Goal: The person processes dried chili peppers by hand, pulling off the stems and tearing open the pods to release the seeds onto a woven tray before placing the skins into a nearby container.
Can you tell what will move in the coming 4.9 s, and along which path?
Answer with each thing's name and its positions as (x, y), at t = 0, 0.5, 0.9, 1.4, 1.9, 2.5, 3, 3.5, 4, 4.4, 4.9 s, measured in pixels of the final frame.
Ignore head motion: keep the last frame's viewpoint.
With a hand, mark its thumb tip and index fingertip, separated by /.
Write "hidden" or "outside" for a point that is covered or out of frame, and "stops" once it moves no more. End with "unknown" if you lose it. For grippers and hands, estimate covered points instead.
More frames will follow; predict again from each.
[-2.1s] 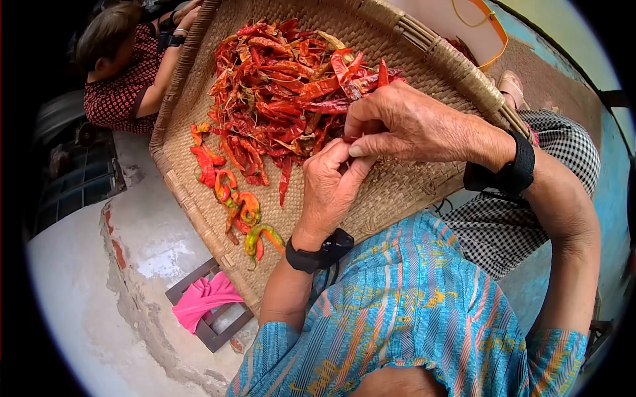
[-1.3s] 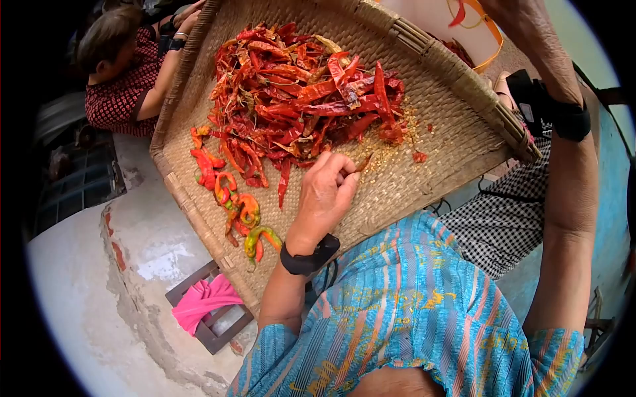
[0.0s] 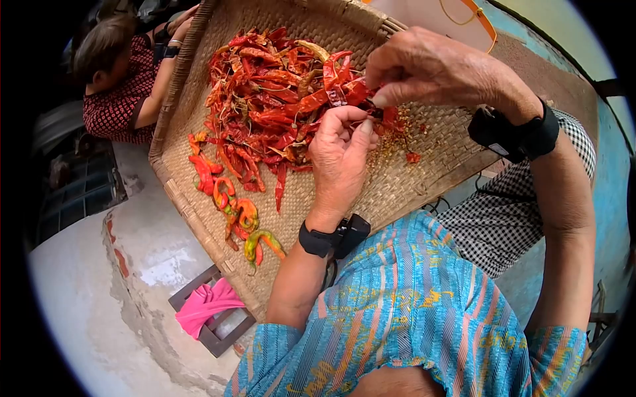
long pointed red chili: (374, 105) (366, 63) (381, 59) (364, 4) hidden hidden hidden hidden hidden hidden hidden
curved red chili with pale patches: (332, 76) (332, 76) (332, 76) (330, 72) (346, 75) (361, 26) hidden hidden hidden hidden hidden
bright red dried chili: hidden hidden hidden hidden hidden hidden (353, 92) (363, 65) hidden hidden hidden
dark red tapered chili: hidden hidden hidden hidden (390, 93) (390, 93) (390, 93) (390, 93) (393, 97) (360, 88) hidden
left hand: (371, 120)/(368, 112) (374, 113)/(364, 103) (385, 116)/(375, 103) (331, 95)/(320, 88) (349, 100)/(336, 84) (344, 104)/(332, 88) (342, 111)/(337, 99) (362, 99)/(356, 88) (367, 109)/(373, 88) (362, 104)/(362, 97) (369, 94)/(369, 74)
right hand: (375, 98)/(377, 85) (379, 76)/(384, 66) (385, 95)/(390, 86) (370, 5)/(393, 2) outside (348, 48)/(354, 54) (426, 11)/(448, 12) (362, 41)/(364, 33) outside (353, 100)/(355, 89) outside

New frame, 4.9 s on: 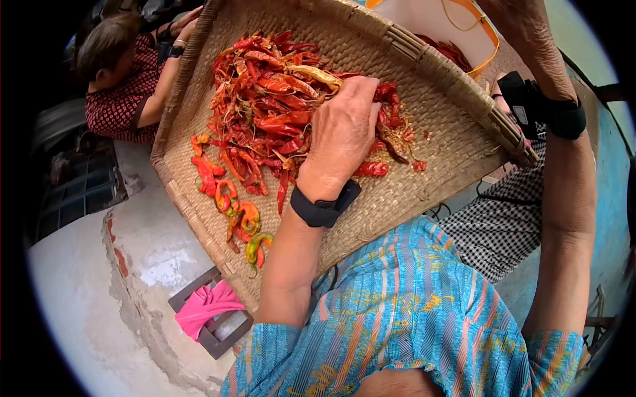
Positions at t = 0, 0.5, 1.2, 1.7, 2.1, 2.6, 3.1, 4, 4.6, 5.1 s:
pale yellow dried chili: (317, 75) (317, 75) (317, 75) (317, 75) (317, 75) (340, 69) (357, 74) (352, 88) hidden hidden
left hand: (375, 100)/(375, 80) (363, 110)/(362, 103) (339, 125)/(336, 118) (345, 137)/(334, 125) (357, 135)/(348, 120) (355, 101)/(341, 82) (353, 107)/(343, 96) (342, 96)/(337, 88) (355, 98)/(345, 87) (361, 108)/(354, 97)
right hand: outside (380, 100)/(371, 77) outside (367, 162)/(353, 114) (364, 160)/(374, 130) outside (381, 71)/(369, 44) (363, 133)/(369, 118) outside (407, 26)/(408, 22)

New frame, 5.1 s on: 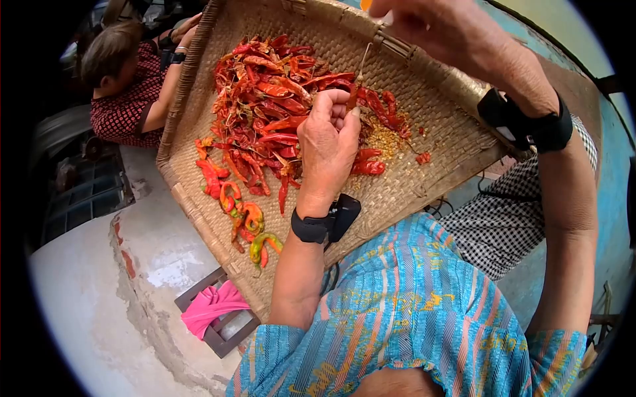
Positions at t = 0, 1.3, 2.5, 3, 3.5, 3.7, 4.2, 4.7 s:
long broad red chili: (369, 168) (369, 168) (356, 140) (341, 119) (351, 50) hidden hidden hidden
flat red dried chili: hidden hidden hidden hidden (343, 129) (343, 129) (344, 100) (433, 15)
left hand: (356, 107)/(349, 97) (368, 99)/(368, 91) (365, 148)/(361, 138) (340, 115)/(335, 113) (340, 124)/(331, 119) (334, 125)/(327, 120) (341, 105)/(337, 97) (346, 127)/(358, 111)
right hand: (393, 24)/(394, 21) (365, 102)/(353, 76) (389, 31)/(387, 22) (351, 137)/(366, 119) (368, 54)/(368, 47) outside (358, 112)/(365, 99) outside

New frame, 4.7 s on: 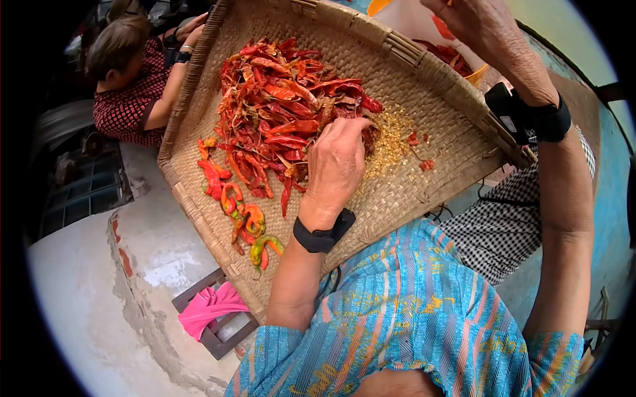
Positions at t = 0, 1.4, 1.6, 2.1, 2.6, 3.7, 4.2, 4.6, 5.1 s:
orange-red dried chili: hidden hidden hidden (371, 154) (350, 127) (441, 43) hidden hidden hidden
thin red dried chili: hidden hidden hidden hidden hidden (361, 159) (367, 102) hidden hidden
left hand: (353, 132)/(365, 116) (360, 141)/(355, 136) (361, 136)/(358, 132) (351, 163)/(346, 150) (347, 150)/(344, 150) (345, 161)/(342, 157) (339, 139)/(334, 124) (284, 114)/(293, 68) (303, 117)/(317, 88)
right hand: (428, 0)/outside (365, 106)/(360, 86) (357, 136)/(363, 123) outside (361, 138)/(364, 115) (419, 7)/outside (370, 102)/(376, 100) outside outside

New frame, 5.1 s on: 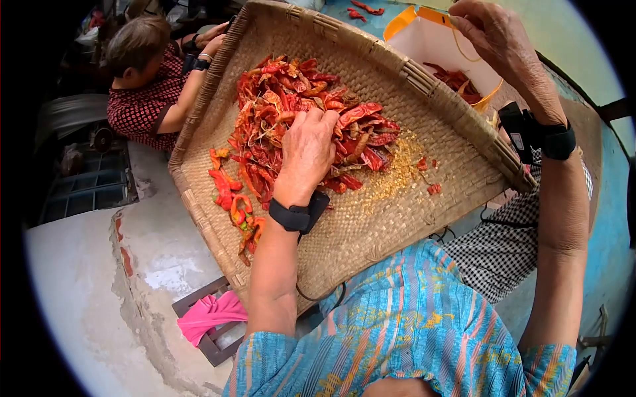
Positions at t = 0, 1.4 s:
left hand: (320, 137)/(334, 110) (356, 173)/(356, 167)
right hand: (454, 19)/(459, 18) (398, 140)/(394, 128)

